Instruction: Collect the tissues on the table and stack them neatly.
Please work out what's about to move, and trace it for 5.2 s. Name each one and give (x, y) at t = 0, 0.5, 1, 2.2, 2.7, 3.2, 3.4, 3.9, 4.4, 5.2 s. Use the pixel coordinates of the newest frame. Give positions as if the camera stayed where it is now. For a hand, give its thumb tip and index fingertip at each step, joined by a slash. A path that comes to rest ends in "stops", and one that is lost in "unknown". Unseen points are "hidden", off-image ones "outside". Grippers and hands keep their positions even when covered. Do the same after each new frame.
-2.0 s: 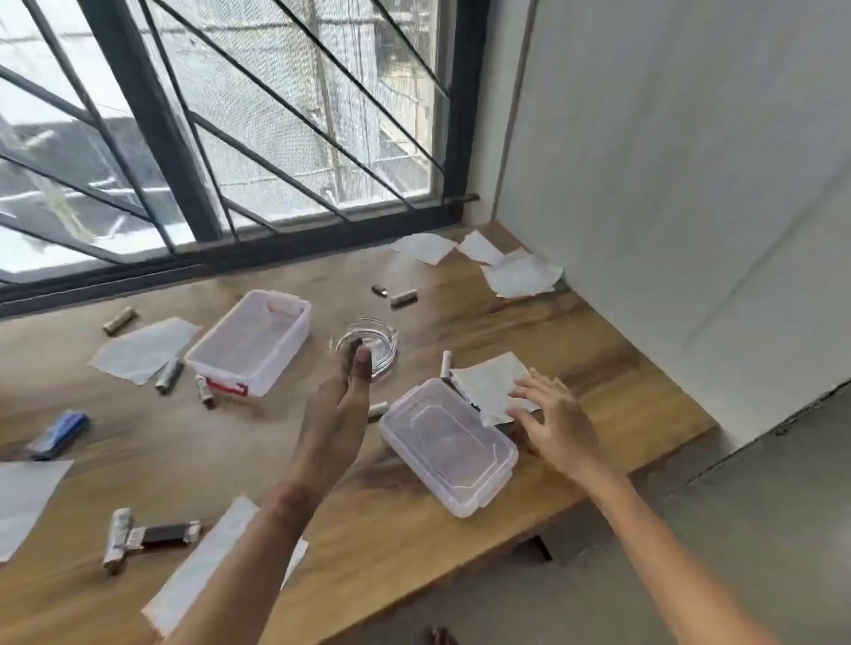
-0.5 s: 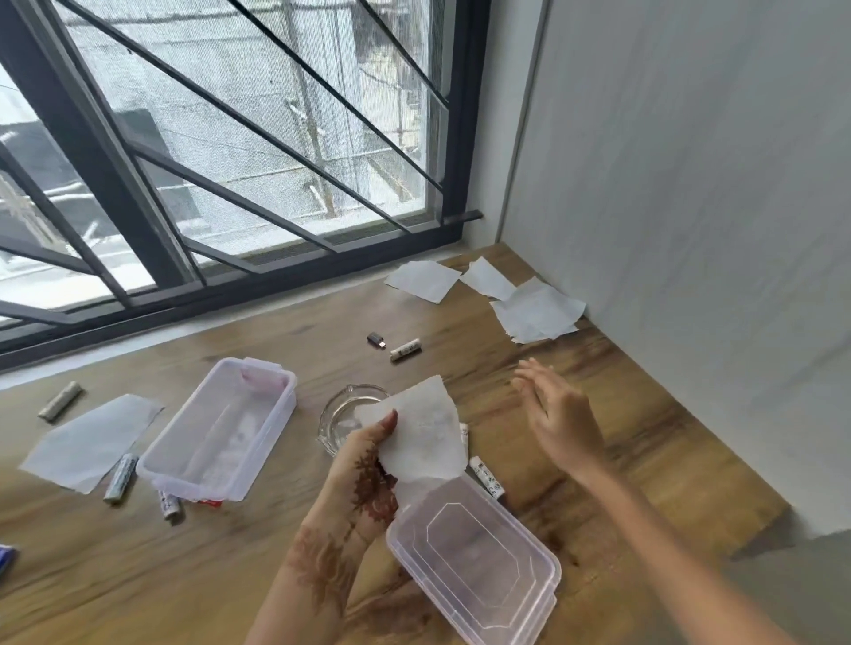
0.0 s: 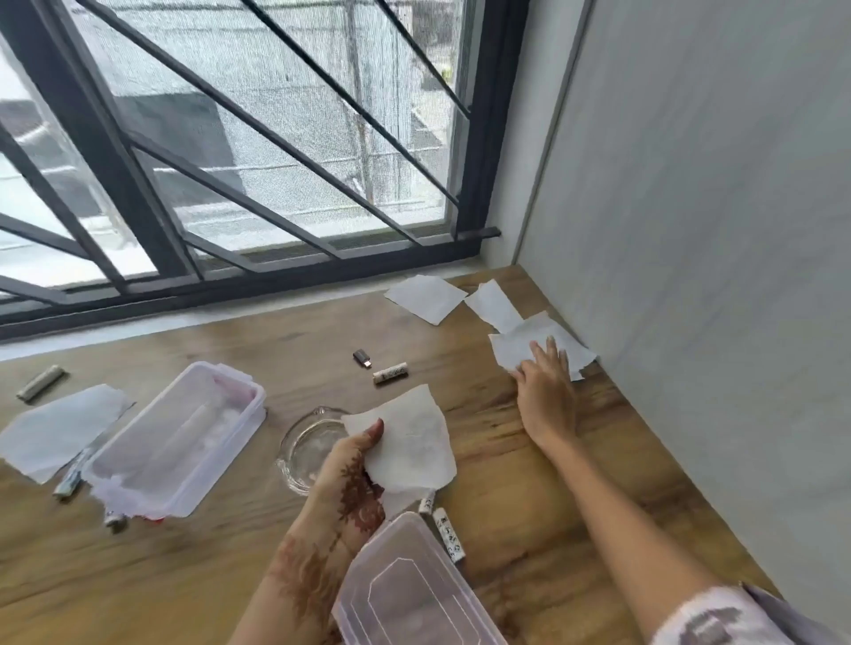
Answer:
stack of white tissues: (408, 442) (430, 443) (441, 454) (442, 429) (432, 414) (424, 404) (422, 401) (420, 394) (395, 394) (394, 403)
white tissue: (539, 344) (510, 414) (531, 417) (461, 418) hidden hidden hidden hidden hidden hidden
white tissue: (493, 305) (493, 305) (493, 305) (493, 305) (491, 303) (506, 305) (469, 346) (427, 389) hidden hidden
white tissue: (427, 297) (427, 297) (427, 297) (427, 297) (427, 297) (427, 297) (427, 297) (427, 297) (425, 294) (420, 336)
left hand: (390, 421)/(412, 428) (420, 402)/(456, 412) (418, 428)/(445, 425) (422, 408)/(455, 412) (406, 394)/(430, 390) (400, 388)/(424, 385) (398, 386)/(421, 380) (391, 378)/(418, 387) (365, 380)/(385, 374) (371, 392)/(397, 382)
right hand: (519, 366)/(520, 380) (458, 434)/(449, 414) (486, 430)/(475, 412) (445, 453)/(421, 432) (499, 330)/(503, 311) (516, 291)/(509, 290) (463, 326)/(455, 317) (400, 425)/(384, 413) (440, 317)/(442, 311) (418, 348)/(415, 354)

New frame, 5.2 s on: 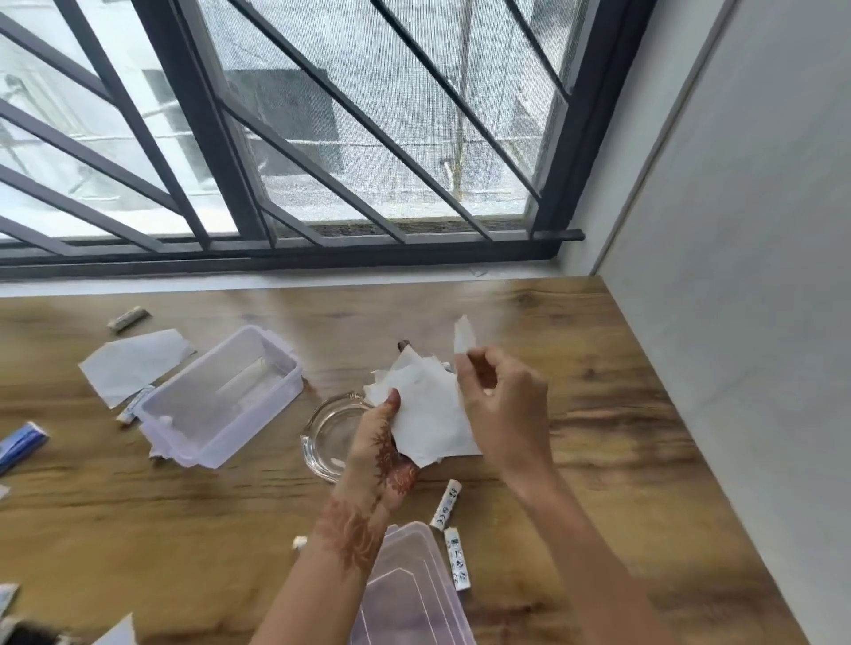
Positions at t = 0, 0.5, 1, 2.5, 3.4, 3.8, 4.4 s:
stack of white tissues: (425, 406) (363, 441) outside outside outside outside outside
white tissue: (464, 340) (366, 435) hidden hidden hidden hidden hidden
white tissue: (118, 632) (118, 632) (118, 632) outside hidden hidden hidden
right hand: (458, 354)/(454, 360) (341, 434)/(340, 481) outside outside outside outside outside

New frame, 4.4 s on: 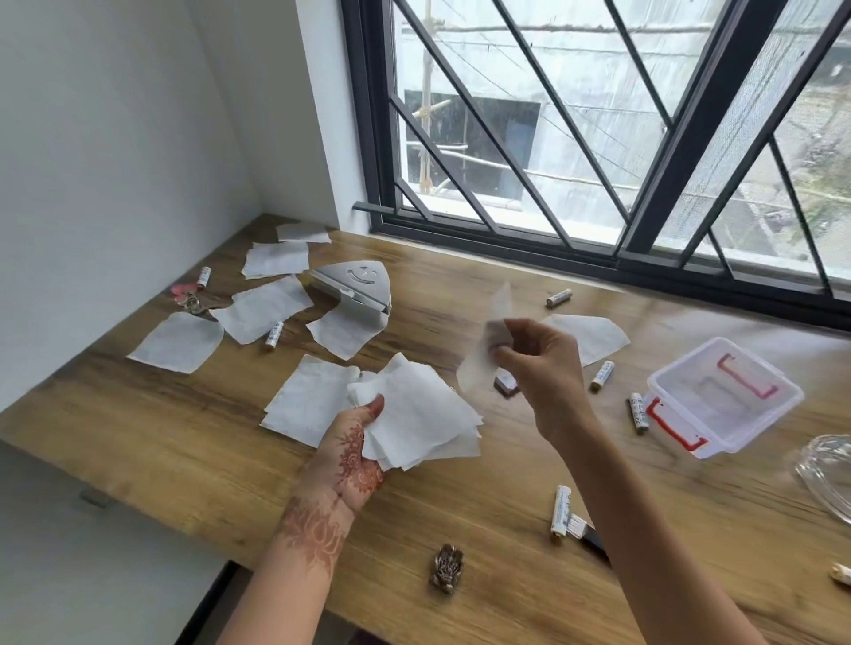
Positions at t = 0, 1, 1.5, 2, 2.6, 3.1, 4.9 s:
stack of white tissues: (415, 412) (443, 397) (448, 387) (444, 391) (400, 392) (281, 414) (221, 374)
white tissue: (485, 348) (460, 392) hidden hidden hidden hidden hidden
white tissue: (592, 336) (592, 336) (571, 335) (499, 336) (409, 386) hidden hidden
white tissue: (308, 400) (308, 400) (308, 400) (308, 400) (308, 400) (308, 400) (241, 372)
left hand: (394, 394)/(405, 394) (426, 383)/(435, 375) (429, 370)/(440, 372) (422, 373)/(434, 367) (379, 375)/(412, 381) (248, 404)/(263, 410) (212, 347)/(234, 353)
right hand: (491, 349)/(487, 321) (524, 398)/(495, 373) (575, 353)/(583, 361) (488, 352)/(490, 354) (388, 433)/(382, 426) (367, 375)/(371, 369) (243, 406)/(229, 394)

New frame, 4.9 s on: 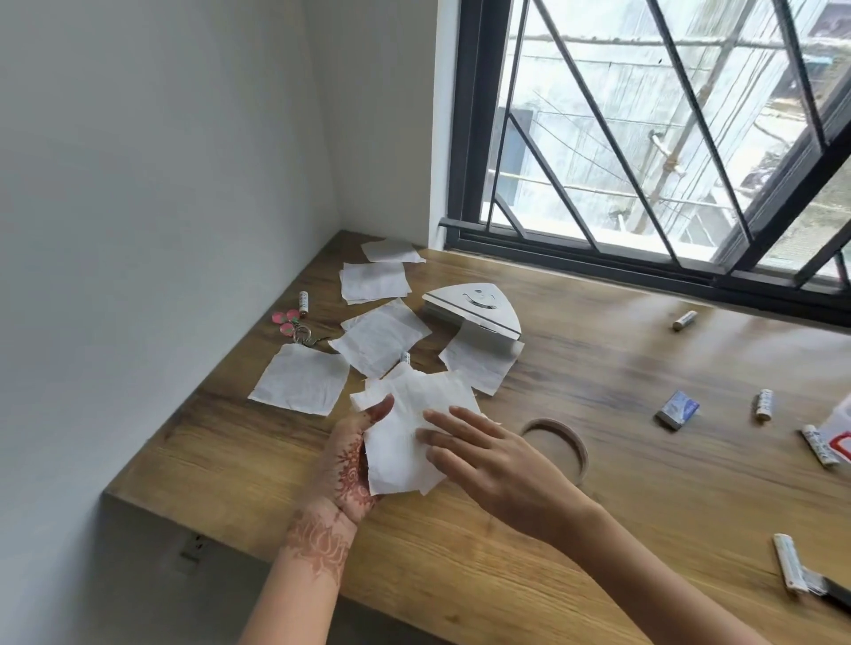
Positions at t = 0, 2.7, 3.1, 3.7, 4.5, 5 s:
stack of white tissues: (412, 426) hidden (309, 366) (256, 405) (263, 412) (291, 398)
white tissue: (380, 336) (384, 281) (322, 355) hidden hidden hidden
white tissue: (300, 379) (300, 379) (300, 379) (300, 379) (325, 343) (313, 371)
right hand: (442, 461)/(429, 449) (387, 296)/(391, 298) (304, 393)/(308, 386) (316, 355)/(322, 352) (345, 323)/(348, 322) (320, 383)/(301, 382)

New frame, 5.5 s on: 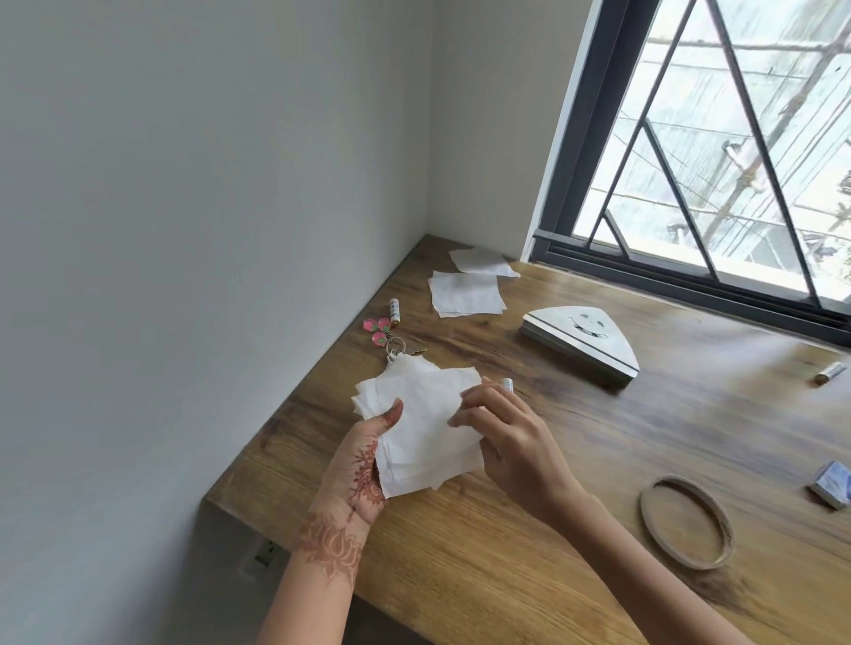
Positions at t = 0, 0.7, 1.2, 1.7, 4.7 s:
stack of white tissues: (423, 426) (414, 380) (419, 380) (433, 384) (468, 417)
white tissue: (467, 294) (463, 285) (452, 290) (435, 359) hidden
left hand: (408, 398)/(424, 406) (384, 365)/(394, 375) (396, 364)/(403, 370) (402, 361)/(438, 365) (448, 397)/(468, 409)
right hand: (472, 416)/(457, 416) (445, 315)/(451, 300) (473, 299)/(471, 305) (423, 401)/(417, 395) (545, 358)/(545, 360)

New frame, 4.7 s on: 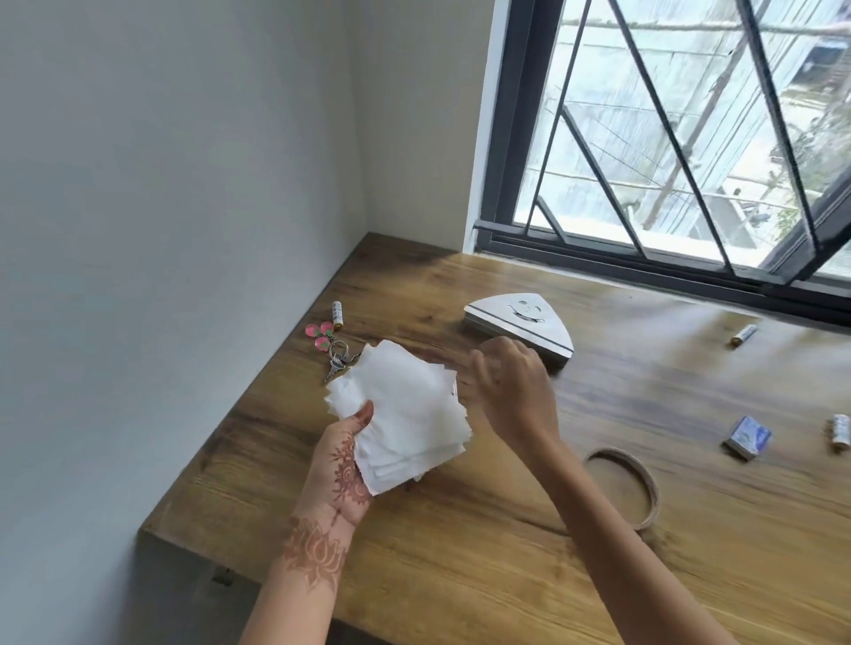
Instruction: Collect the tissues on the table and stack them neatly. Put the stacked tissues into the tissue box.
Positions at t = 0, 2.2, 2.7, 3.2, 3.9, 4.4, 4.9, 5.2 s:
stack of white tissues: (403, 415) hidden hidden (439, 481) (570, 406) (520, 444) (477, 476) (479, 485)
triangular metal tissue holder: (523, 324) (490, 514) (508, 504) stops
right hand: (476, 350)/(478, 351) (458, 565)/(495, 579) (493, 478)/(519, 474) (475, 485)/(479, 464) (566, 466)/(604, 462) unknown

